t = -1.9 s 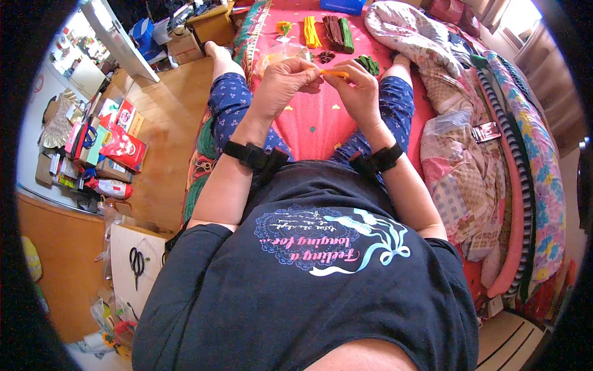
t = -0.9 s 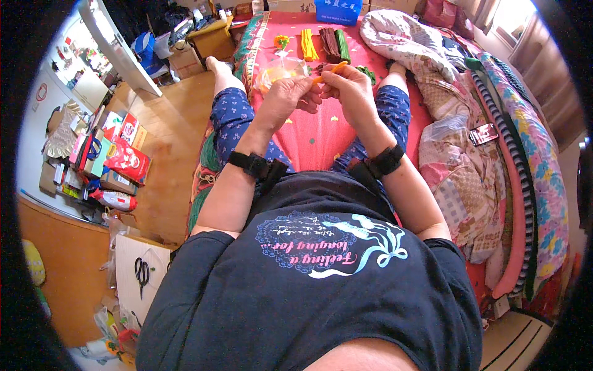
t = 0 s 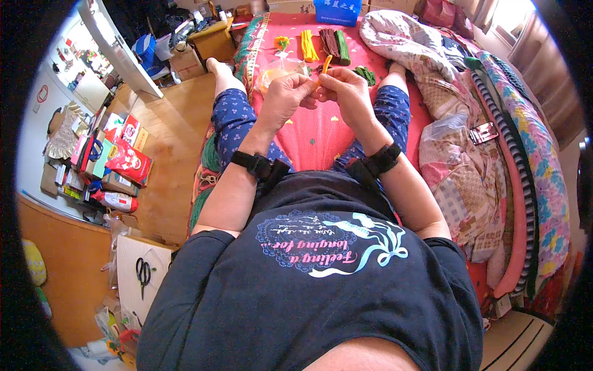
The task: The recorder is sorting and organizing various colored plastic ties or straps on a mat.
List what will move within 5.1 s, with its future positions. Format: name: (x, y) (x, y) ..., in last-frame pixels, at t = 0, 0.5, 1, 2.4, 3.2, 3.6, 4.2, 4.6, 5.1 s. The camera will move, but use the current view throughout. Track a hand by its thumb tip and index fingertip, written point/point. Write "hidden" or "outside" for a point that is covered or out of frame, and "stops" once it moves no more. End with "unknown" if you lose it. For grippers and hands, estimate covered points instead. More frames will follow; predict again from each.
short orange pipe cleaner piece: (323, 71) (319, 89) (322, 82) (313, 81) (315, 89) (315, 86) (317, 89) (316, 87) (319, 93)
left hand: (313, 80)/(317, 88) (316, 84)/(317, 79) (316, 82)/(318, 87) (304, 77)/(308, 76) (307, 81)/(312, 86) (304, 80)/(309, 86) (307, 82)/(312, 84) (306, 82)/(310, 88) (312, 89)/(314, 94)
right hand: (324, 75)/(321, 77) (321, 90)/(320, 91) (327, 73)/(324, 75) (316, 81)/(316, 85) (320, 84)/(316, 84) (322, 89)/(320, 84) (320, 92)/(322, 88) (326, 89)/(323, 87) (326, 95)/(323, 92)

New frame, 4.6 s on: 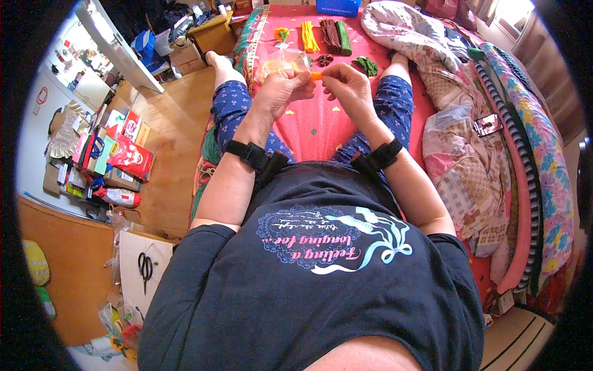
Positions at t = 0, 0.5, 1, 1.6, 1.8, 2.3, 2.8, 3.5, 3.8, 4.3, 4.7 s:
short orange pipe cleaner piece: (316, 76) (319, 82) (320, 83) (316, 89) (324, 94) (323, 94) (326, 93) (324, 79) (326, 76) (323, 72) (321, 75)
left hand: (306, 71)/(310, 77) (312, 78)/(315, 83) (313, 79)/(317, 80) (311, 87)/(313, 89) (323, 91)/(322, 92) (323, 95)/(324, 91) (318, 87)/(325, 87) (317, 76)/(316, 67) (321, 73)/(318, 66) (314, 68)/(313, 62) (315, 72)/(313, 65)
right hand: (326, 77)/(323, 76) (326, 84)/(323, 81) (328, 85)/(324, 81) (326, 93)/(323, 92) (330, 96)/(331, 96) (329, 97)/(327, 97) (328, 88)/(327, 87) (326, 82)/(327, 79) (329, 77)/(327, 79) (331, 75)/(328, 69) (328, 77)/(329, 80)

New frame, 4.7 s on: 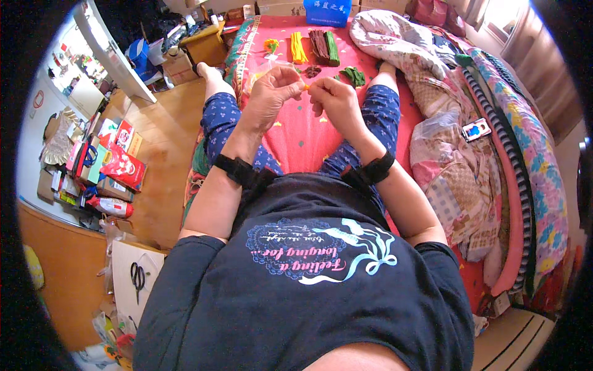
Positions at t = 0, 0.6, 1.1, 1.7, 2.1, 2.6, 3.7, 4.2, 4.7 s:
short orange pipe cleaner piece: (307, 87) (309, 92) (307, 104) (302, 119) (299, 101) hidden hidden hidden hidden
clear plastic bag of orange pieces: (262, 74) (262, 74) (262, 74) (262, 74) (262, 74) (266, 69) (258, 48) (263, 58) (257, 63)
left hand: (300, 84)/(298, 78) (302, 85)/(306, 90) (302, 97)/(301, 104) (298, 112)/(298, 120) (279, 101)/(280, 94) (254, 94)/(255, 93) (246, 62)/(248, 61) (243, 63)/(243, 59) (249, 78)/(252, 76)
right hand: (314, 89)/(314, 92) (317, 96)/(312, 99) (317, 101)/(311, 109) (305, 120)/(306, 124) (304, 102)/(304, 105) (295, 98)/(294, 89) (281, 49)/(280, 45) (317, 44)/(317, 46) (295, 63)/(308, 57)

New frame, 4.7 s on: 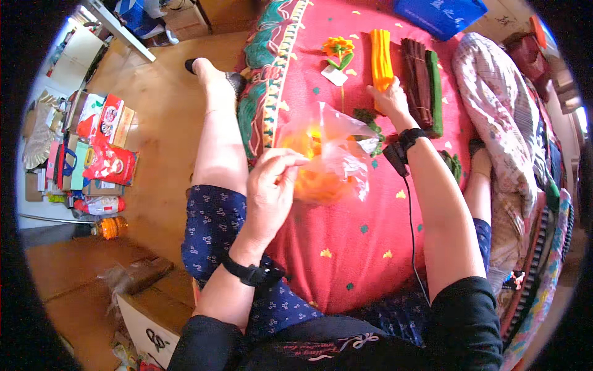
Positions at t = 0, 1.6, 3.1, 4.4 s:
clear plastic bag of orange pieces: (322, 160) (364, 209) stops
large bundle of orange-yellow pipe cleaners: (382, 61) (369, 228) (368, 252) (348, 260)
left hand: (295, 163)/(301, 160) (385, 266)/(384, 234) (371, 253)/(372, 236) (350, 251)/(356, 240)
right hand: (372, 88)/(393, 80) (346, 277)/(351, 247) (374, 250)/(371, 241) (358, 254)/(358, 254)

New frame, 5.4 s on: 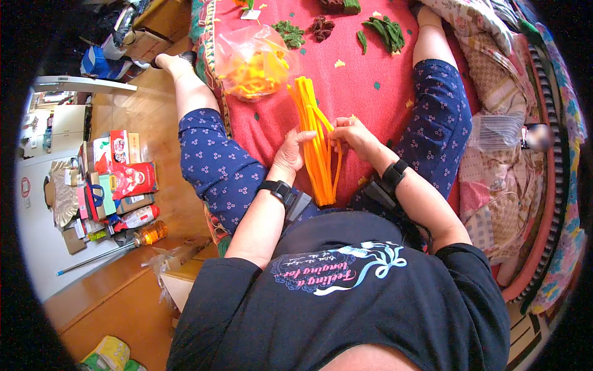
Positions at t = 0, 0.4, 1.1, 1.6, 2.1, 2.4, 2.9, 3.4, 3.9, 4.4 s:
right hand: (329, 133)/(332, 137) (326, 136)/(326, 136) (323, 137)/(320, 133) (329, 134)/(323, 134) (325, 129)/(326, 136) (327, 132)/(325, 135) (328, 136)/(325, 133) (328, 127)/(326, 136) stops

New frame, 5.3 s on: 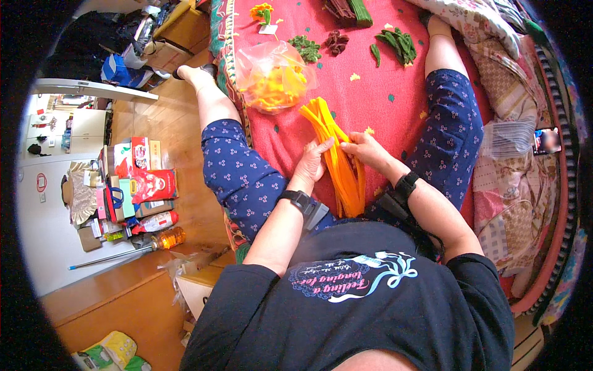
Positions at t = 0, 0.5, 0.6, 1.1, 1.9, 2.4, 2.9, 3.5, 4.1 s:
large bundle of orange-yellow pipe cleaners: (337, 157) (335, 160) (336, 159) (330, 161) (315, 159) (324, 150) (331, 138) (299, 106) outside
small bunch of orange-yellow pipe cleaners: hidden hidden hidden hidden (343, 158) (386, 108) (367, 108) hidden hidden
left hand: (330, 138)/(335, 132) (334, 142)/(335, 138) (335, 143)/(337, 139) (324, 138)/(326, 142) (298, 131)/(303, 131) (302, 128)/(313, 127) (346, 142)/(347, 136) (319, 110)/(322, 106) (307, 112)/(318, 109)
right hand: (342, 140)/(341, 147) (339, 140)/(338, 148) (341, 139)/(342, 150) (330, 152)/(331, 159) (336, 159)/(342, 167) (386, 101)/(379, 107) (366, 93)/(361, 100) (342, 171)/(357, 153) (323, 10)/(325, 4)

